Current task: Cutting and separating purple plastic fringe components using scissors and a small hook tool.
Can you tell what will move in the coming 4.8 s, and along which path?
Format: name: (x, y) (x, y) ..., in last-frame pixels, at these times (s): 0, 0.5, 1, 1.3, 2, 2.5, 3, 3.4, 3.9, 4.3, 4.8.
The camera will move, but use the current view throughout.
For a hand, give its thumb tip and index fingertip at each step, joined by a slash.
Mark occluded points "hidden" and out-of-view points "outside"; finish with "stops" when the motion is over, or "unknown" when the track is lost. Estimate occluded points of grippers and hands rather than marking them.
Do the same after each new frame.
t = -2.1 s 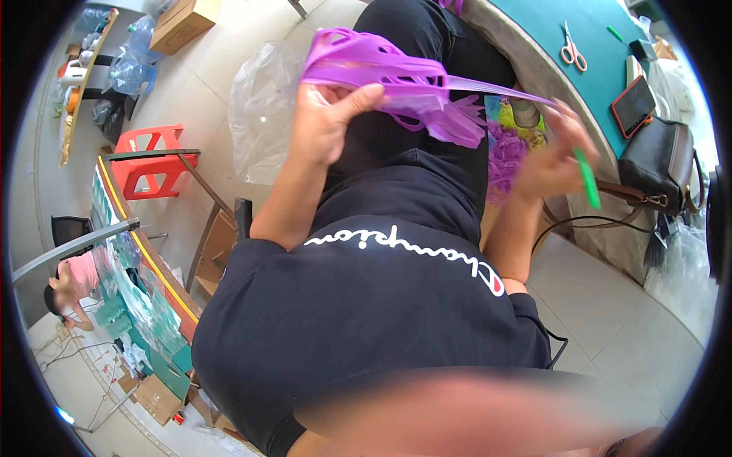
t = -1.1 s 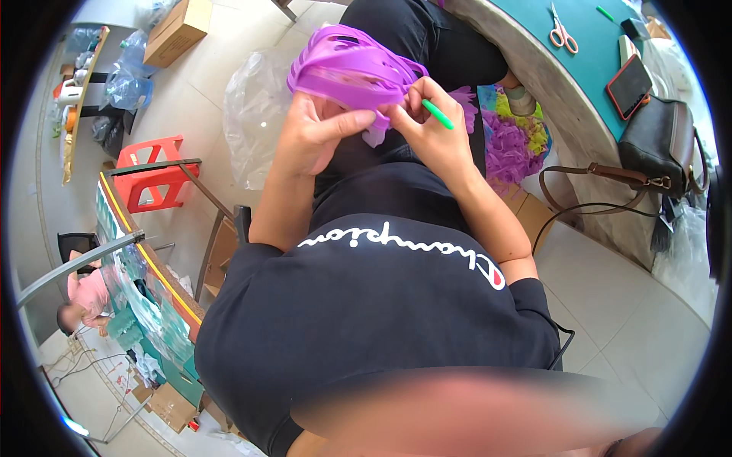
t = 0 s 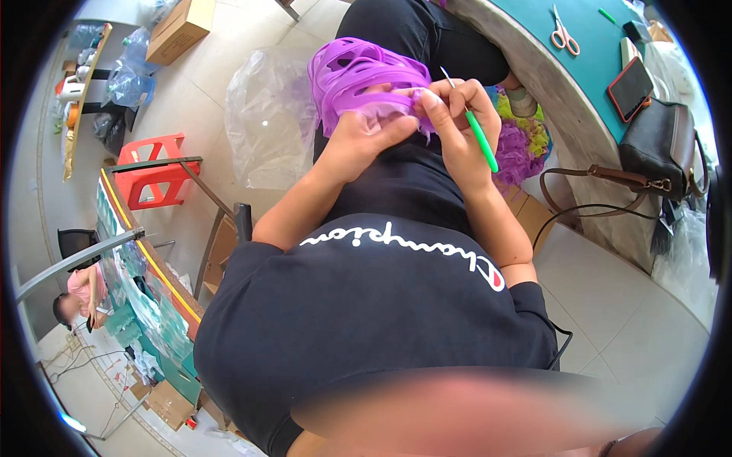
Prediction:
bundle of purple plastic fringe pieces: (364, 78) (378, 87) (376, 89) (383, 101) (392, 104) (395, 108) (396, 107) (397, 116) (399, 108) (389, 103) (396, 102)
green-handled hook tool: (476, 131) (494, 118) (469, 114) (481, 111) (490, 103) (478, 101) (482, 141) (472, 145) (484, 129) (448, 140) (466, 144)
left hand: (407, 113)/(414, 93) (375, 96)/(369, 58) (411, 116)/(400, 69) (371, 111)/(372, 70) (407, 121)/(406, 83) (401, 120)/(404, 97) (400, 118)/(403, 88) (400, 106)/(408, 97) (401, 101)/(400, 94) (400, 108)/(396, 103) (402, 105)/(403, 102)
right hand: (428, 98)/(452, 111) (457, 96)/(454, 89) (429, 82)/(446, 73) (448, 82)/(437, 73) (449, 95)/(438, 93) (433, 105)/(429, 101) (435, 102)/(439, 98) (425, 113)/(428, 106) (429, 109)/(434, 102) (414, 115)/(417, 107) (424, 106)/(428, 103)

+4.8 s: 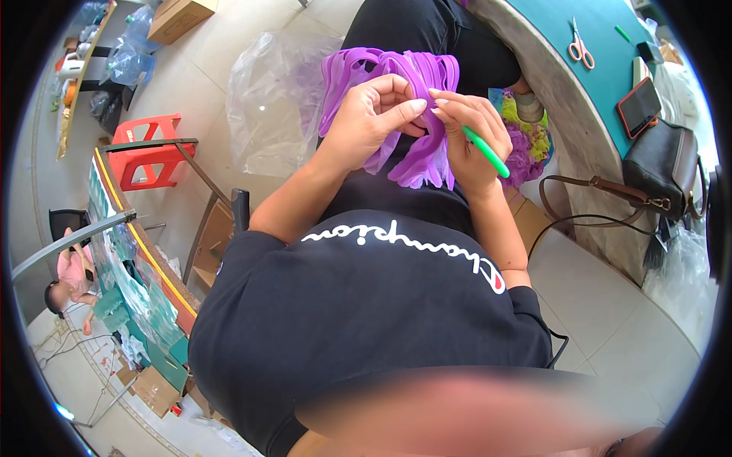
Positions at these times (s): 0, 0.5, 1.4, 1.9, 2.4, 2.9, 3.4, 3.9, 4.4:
green-handled hook tool: (482, 146) (512, 137) (474, 144) (497, 116) (487, 132) (486, 131) (482, 141) (486, 144) (492, 140)
left hand: (420, 101)/(420, 98) (429, 105)/(434, 101) (422, 104)/(413, 96) (423, 108)/(418, 89) (423, 103)/(424, 97) (424, 114)/(424, 109) (430, 114)/(429, 114) (433, 130)/(414, 131) (435, 122)/(440, 119)
right hand: (442, 105)/(446, 102) (468, 113)/(466, 110) (436, 112)/(442, 106) (451, 94)/(455, 91) (437, 104)/(463, 110) (459, 98)/(476, 109) (438, 110)/(467, 117) (443, 106)/(472, 119) (454, 108)/(473, 114)

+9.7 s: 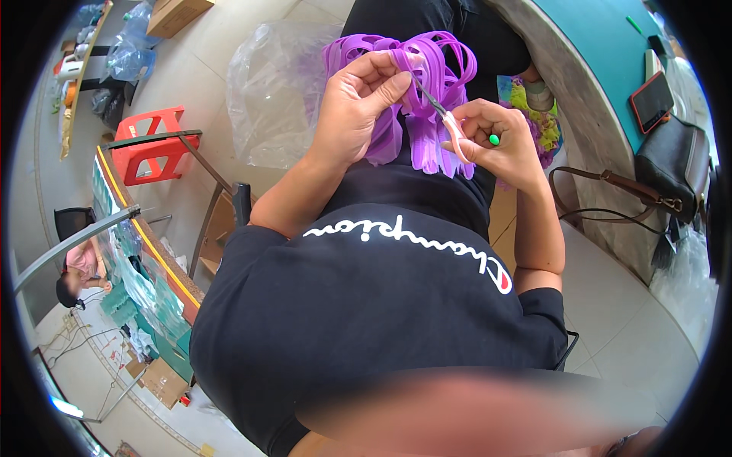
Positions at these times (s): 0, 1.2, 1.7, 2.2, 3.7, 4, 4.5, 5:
green-handled hook tool: (494, 139) (495, 140) (496, 139) (495, 137) (480, 94) (502, 89) (489, 92) (497, 81)
pink-handled scissors: (448, 118) (448, 118) (448, 117) (446, 115) (458, 71) (480, 65) (461, 73) (470, 61)
right hand: (453, 142)/(455, 121) (451, 142)/(453, 121) (452, 142)/(453, 120) (449, 141)/(453, 118) (445, 92)/(455, 69) (457, 80)/(473, 61) (444, 93)/(459, 68) (451, 71)/(467, 58)

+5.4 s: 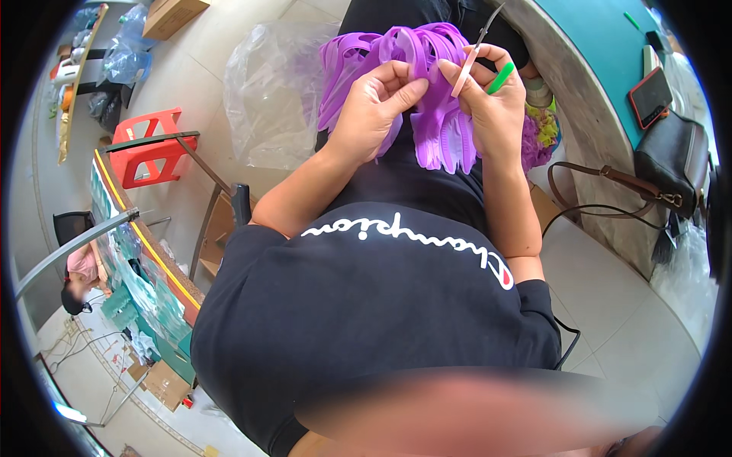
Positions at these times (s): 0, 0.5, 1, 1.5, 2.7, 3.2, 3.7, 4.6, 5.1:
bundle of purple plastic fringe pieces: (414, 82) (396, 106) (397, 106) (389, 105) (383, 98) (383, 94) (396, 92) (408, 98) (401, 82)
green-handled hook tool: (500, 79) (510, 104) (522, 112) (527, 118) (510, 89) (498, 75) (503, 65) (543, 99) (516, 104)
pink-handled scissors: (472, 55) (477, 61) (498, 76) (507, 80) (500, 62) (470, 59) (476, 54) (498, 68) (489, 78)
left hand: (421, 84)/(423, 74) (404, 69)/(412, 65) (421, 73)/(430, 78) (428, 75)/(436, 85) (436, 78)/(435, 81) (428, 77)/(420, 72) (436, 89)/(434, 80) (426, 83)/(437, 72) (445, 97)/(460, 97)
right hand: (453, 67)/(469, 49) (496, 64)/(494, 40) (544, 55)/(502, 51) (527, 57)/(503, 56) (456, 97)/(464, 67) (442, 89)/(448, 60) (450, 74)/(458, 51) (499, 87)/(480, 89) (465, 102)/(466, 77)

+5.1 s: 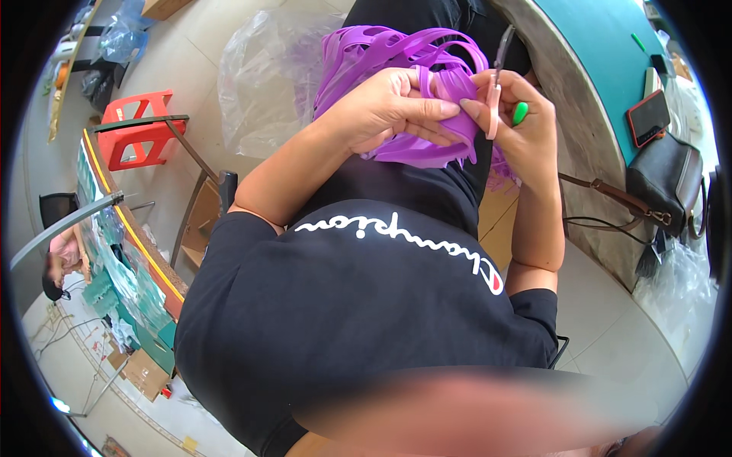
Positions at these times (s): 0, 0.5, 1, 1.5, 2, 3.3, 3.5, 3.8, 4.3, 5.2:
green-handled hook tool: (519, 113) (560, 169) (535, 193) (540, 189) (552, 185) (554, 185) (552, 184) (553, 184) (550, 182) (542, 185)
pink-handled scissors: (495, 85) (521, 151) (501, 178) (505, 180) (510, 185) (513, 186) (510, 185) (508, 183) (507, 183) (501, 185)
left hand: (450, 99)/(464, 100) (478, 109)/(483, 110) (478, 119)/(482, 114) (470, 122)/(476, 116) (464, 138)/(472, 124) (465, 135)/(470, 127) (464, 135)/(470, 127) (463, 137)/(469, 128) (461, 142)/(469, 137) (455, 132)/(470, 127)
right hand: (468, 105)/(472, 81) (532, 169)/(499, 179) (495, 193)/(482, 202) (500, 198)/(485, 205) (516, 212)/(503, 215) (513, 209)/(502, 212) (511, 211)/(502, 212) (507, 214)/(501, 208) (511, 219)/(499, 208) (504, 214)/(487, 214)

